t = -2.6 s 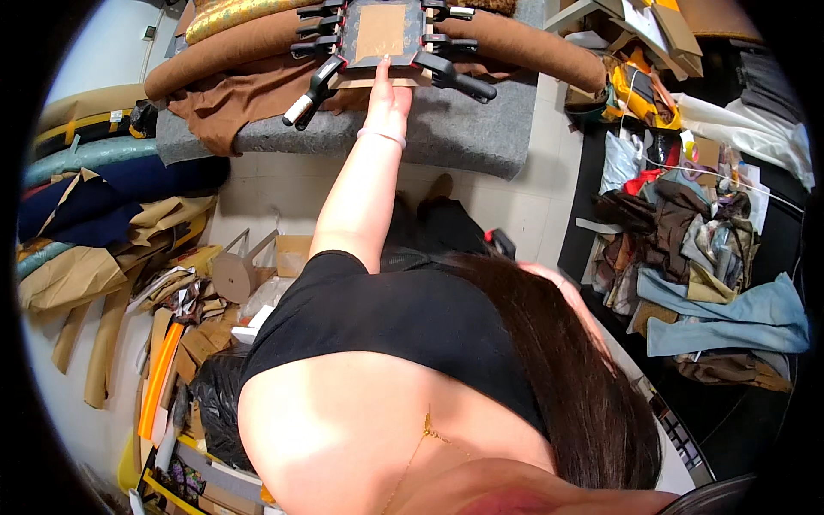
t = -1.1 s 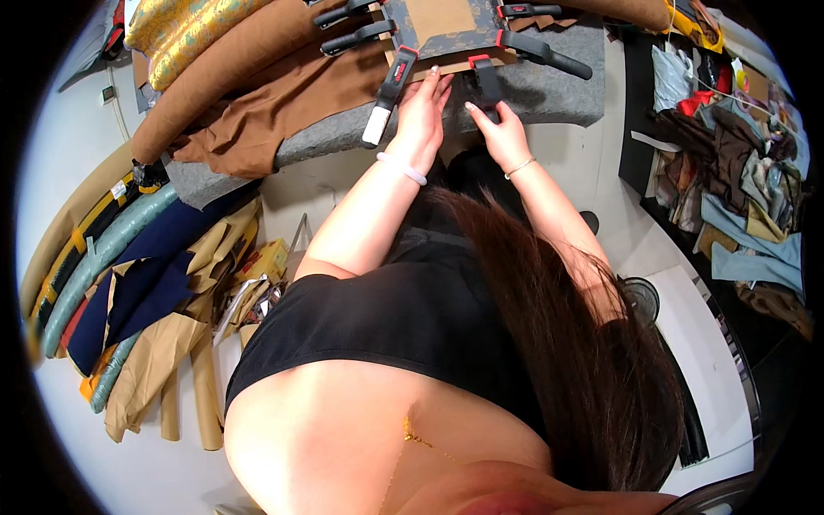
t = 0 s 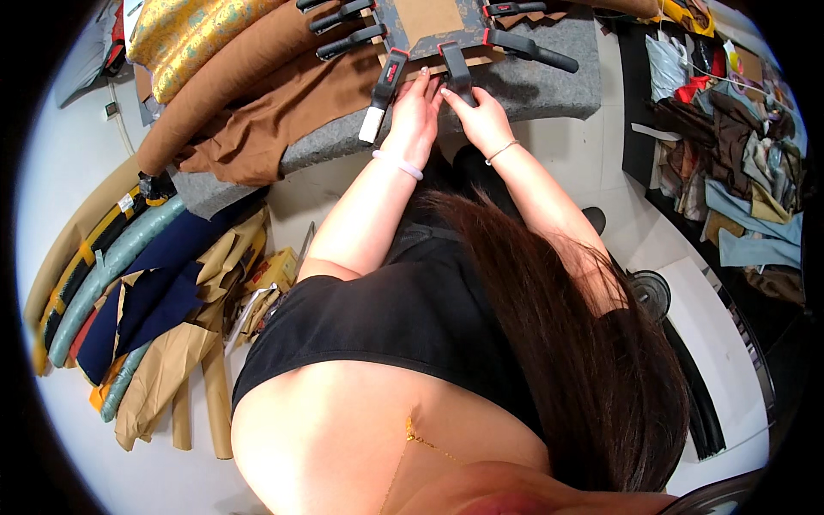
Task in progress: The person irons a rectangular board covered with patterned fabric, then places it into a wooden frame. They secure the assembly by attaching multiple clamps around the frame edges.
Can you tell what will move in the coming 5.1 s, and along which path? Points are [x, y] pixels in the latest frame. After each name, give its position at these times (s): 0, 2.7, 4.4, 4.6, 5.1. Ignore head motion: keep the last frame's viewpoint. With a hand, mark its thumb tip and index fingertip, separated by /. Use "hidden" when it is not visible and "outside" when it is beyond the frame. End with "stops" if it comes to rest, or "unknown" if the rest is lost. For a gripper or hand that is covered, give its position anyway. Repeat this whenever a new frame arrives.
octagonal wooden frame with fabric-covered board and clamps: [429, 13] outside [352, 26] [354, 31] [350, 33]
black spring clamp with red tips: [458, 73] [430, 74] [393, 121] [397, 123] [403, 119]
left hand: [425, 72]/[427, 71] [409, 58]/[408, 59] [359, 84]/[368, 81] [361, 84]/[371, 81] [378, 95]/[378, 90]

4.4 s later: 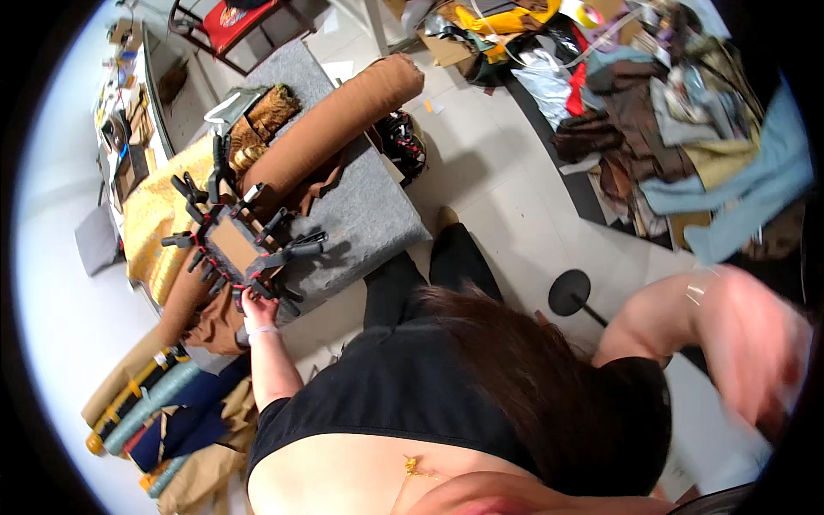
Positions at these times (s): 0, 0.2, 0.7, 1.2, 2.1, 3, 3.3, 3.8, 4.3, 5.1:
octagonal wooden frame with fabric-covered board and clamps: [233, 243] [234, 247] [227, 255] [244, 245] [242, 235] [237, 231] [237, 234] [231, 257] [233, 271] [229, 266]
black spring clamp with red tips: [282, 299] [281, 302] [269, 306] [279, 295] [278, 289] [266, 291] [263, 299] [256, 327] [262, 339] [258, 335]
small black spring clamp with red tips and white label: hidden hidden hidden [452, 147] [378, 205] [315, 186] [304, 200] [284, 233] [279, 247] [270, 247]
left hand: [250, 281]/[256, 277] [249, 283]/[255, 278] [248, 296]/[252, 290] [254, 296]/[260, 293] [248, 273]/[258, 267] [238, 270]/[247, 261] [237, 277]/[245, 269] [230, 303]/[238, 293] [235, 316]/[244, 305] [232, 311]/[241, 300]
right hand: [760, 309]/[775, 254] [540, 126]/[539, 122] [413, 144]/[415, 143] [443, 156]/[442, 155] [374, 204]/[385, 184] [316, 205]/[321, 203] [306, 218]/[318, 211] [286, 247]/[303, 230] [282, 261]/[298, 244] [273, 263]/[290, 250]

